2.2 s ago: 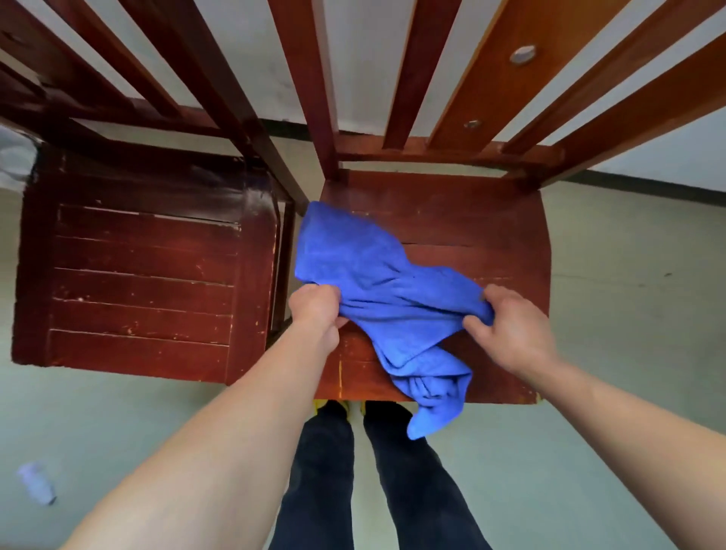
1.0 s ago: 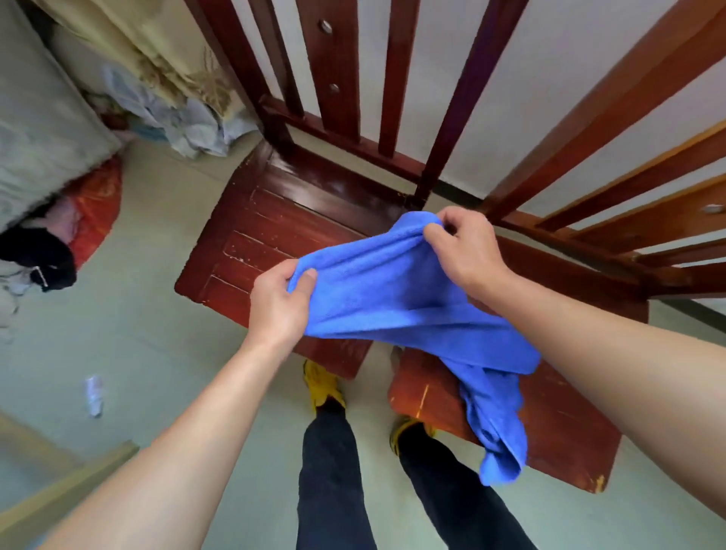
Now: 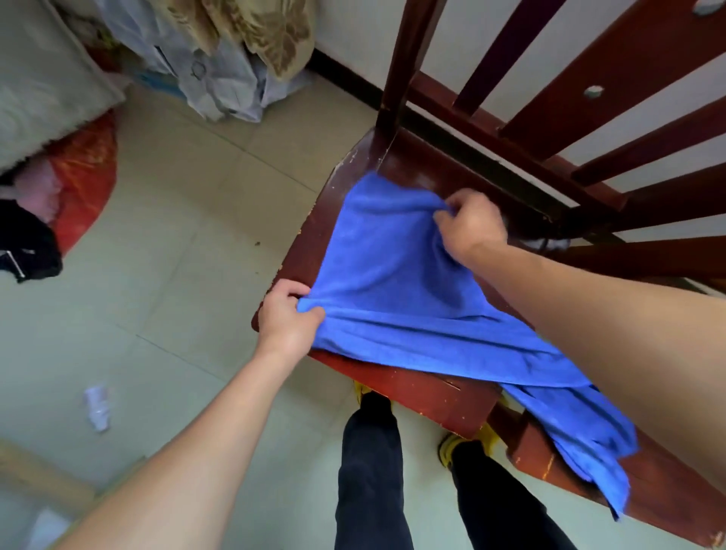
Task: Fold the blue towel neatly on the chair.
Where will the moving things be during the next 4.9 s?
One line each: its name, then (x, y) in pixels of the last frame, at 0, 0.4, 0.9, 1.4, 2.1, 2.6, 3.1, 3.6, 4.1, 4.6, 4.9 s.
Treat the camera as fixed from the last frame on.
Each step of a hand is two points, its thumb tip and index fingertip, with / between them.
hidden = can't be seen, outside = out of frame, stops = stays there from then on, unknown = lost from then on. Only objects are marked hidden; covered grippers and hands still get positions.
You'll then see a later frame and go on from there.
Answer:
blue towel: (437, 312) (432, 288) (463, 307) (480, 317) (498, 327) (526, 338) (522, 349) (525, 357) (574, 333) (560, 334) (565, 339)
left hand: (315, 313)/(309, 296) (311, 285)/(297, 253) (529, 357)/(539, 332) (517, 370)/(531, 369) (536, 430)/(529, 417) (579, 392)/(574, 378) (590, 364)/(596, 347) (598, 370)/(590, 357) (662, 322)/(657, 318) (623, 404)/(618, 388) (626, 417)/(621, 399)
right hand: (439, 212)/(441, 211) (469, 208)/(481, 196) (600, 410)/(619, 384) (560, 432)/(560, 413) (680, 393)/(680, 372) (703, 467)/(691, 451) (666, 394)/(670, 406) (714, 411)/(698, 417) outside (711, 386)/outside outside

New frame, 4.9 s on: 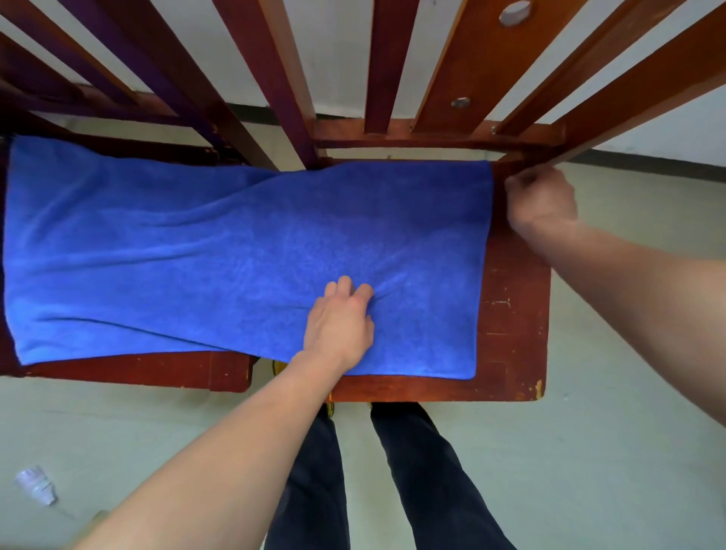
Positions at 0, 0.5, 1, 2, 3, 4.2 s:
blue towel: (255, 261) (265, 268) (266, 285) (119, 285) (186, 273) (223, 290)
left hand: (363, 310)/(366, 293) (347, 361)/(352, 351) (256, 329)/(257, 314) (15, 350)/outside (240, 339)/(244, 329) (392, 405)/(392, 407)
right hand: (511, 177)/(512, 182) (469, 338)/(486, 334) (431, 300)/(440, 283) (49, 152)/(57, 144) (395, 266)/(403, 249) (459, 202)/(466, 199)

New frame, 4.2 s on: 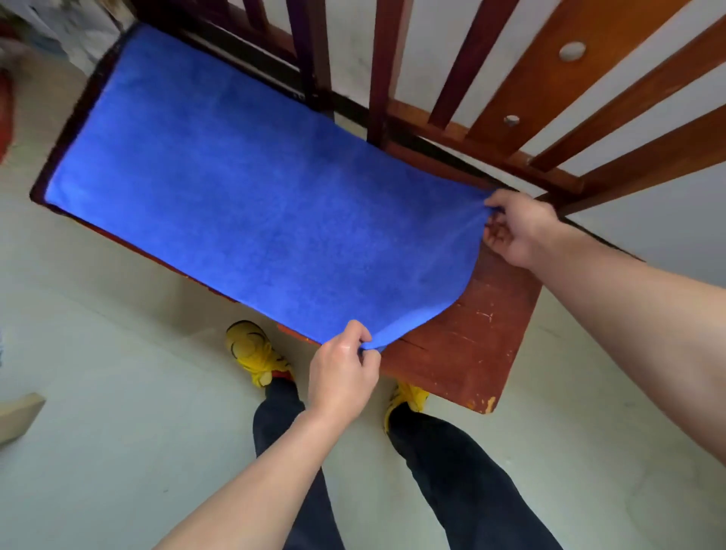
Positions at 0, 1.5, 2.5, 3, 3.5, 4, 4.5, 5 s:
blue towel: (272, 193) (171, 157) (144, 137) (132, 135) (164, 166) (210, 187) (217, 189) (215, 183)
left hand: (366, 348)/(366, 347) (34, 190)/(49, 201) (185, 274)/(182, 272) (129, 264)/(120, 254) (149, 286)/(141, 269) (211, 313)/(208, 304) (134, 179)/(140, 169) (216, 90)/(215, 88)
right hand: (483, 205)/(489, 203) (119, 25)/(128, 25) (256, 110)/(269, 108) (242, 71)/(258, 80) (238, 59)/(263, 76) (320, 145)/(345, 151) (253, 124)/(267, 123) (248, 150)/(277, 153)

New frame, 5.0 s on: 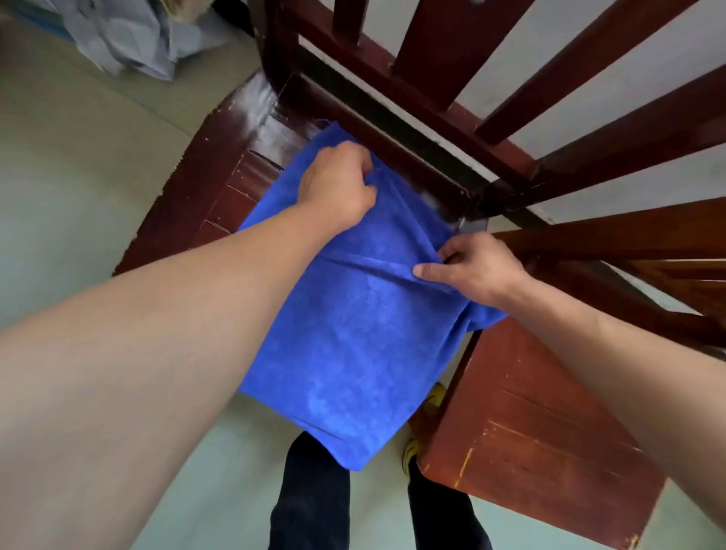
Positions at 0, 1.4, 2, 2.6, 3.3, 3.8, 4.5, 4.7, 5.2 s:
blue towel: (357, 301) (352, 280) (352, 287) (356, 317) (309, 362) (324, 299) (325, 294) (327, 295) (346, 307)
left hand: (370, 182)/(367, 178) (306, 189)/(274, 180) (196, 306)/(177, 318) (204, 333)/(177, 334) (88, 324)/(64, 330) (233, 158)/(243, 167) (159, 273)/(159, 264) (263, 305)/(281, 266) (308, 368)/(369, 265)
right hand: (413, 269)/(444, 272) (468, 317)/(469, 304) (363, 438)/(378, 428) (391, 459)/(393, 464) (448, 473)/(437, 471) (490, 302)/(470, 307) (434, 402)/(426, 401) (421, 348)/(440, 355) (419, 367)/(440, 358)

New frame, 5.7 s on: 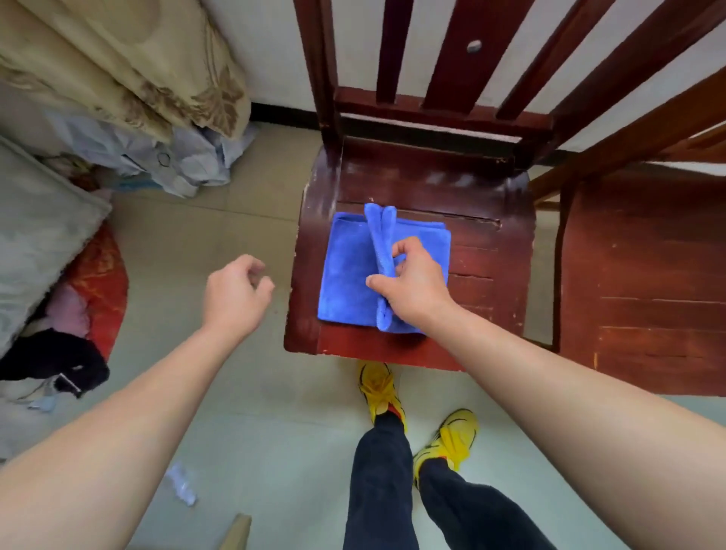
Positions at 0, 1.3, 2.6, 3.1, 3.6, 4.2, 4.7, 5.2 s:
blue towel: (380, 270) (388, 268) (438, 271) (433, 291) (430, 286) (433, 288) (431, 305) (478, 401)
left hand: (265, 279)/(262, 271) (356, 314)/(363, 242) (416, 246)/(475, 187) (377, 278)/(394, 260) (386, 278)/(397, 250) (406, 278)/(421, 235) (402, 282)/(426, 257) (428, 376)/(448, 359)
right hand: (374, 279)/(392, 264) (406, 317)/(400, 320) (484, 289)/(494, 264) (461, 352)/(459, 324) (448, 336)/(451, 337) (444, 331)/(462, 318) (443, 323)/(450, 283) (501, 455)/(510, 411)

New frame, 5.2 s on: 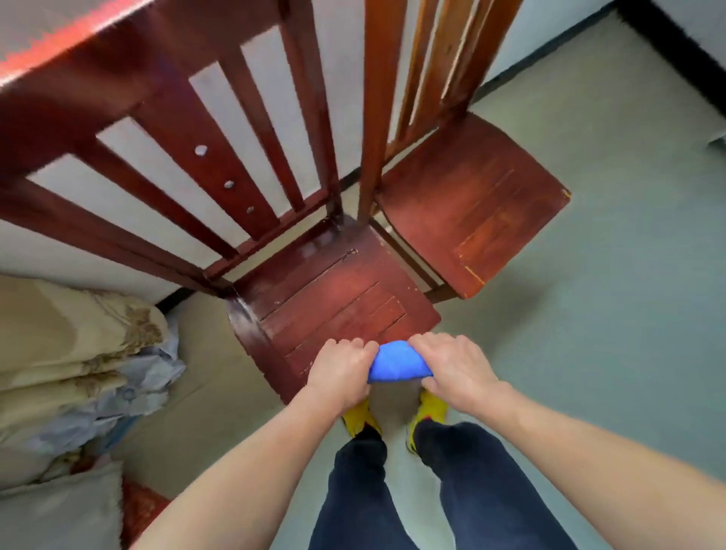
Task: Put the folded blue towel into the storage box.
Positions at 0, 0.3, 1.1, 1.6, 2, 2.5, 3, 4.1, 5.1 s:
blue towel: (397, 361) (573, 408) outside hidden hidden hidden hidden hidden hidden
left hand: (364, 373)/(368, 355) (516, 400)/(537, 377) outside unknown
right hand: (427, 375)/(415, 350) (603, 444)/(599, 394) outside unknown

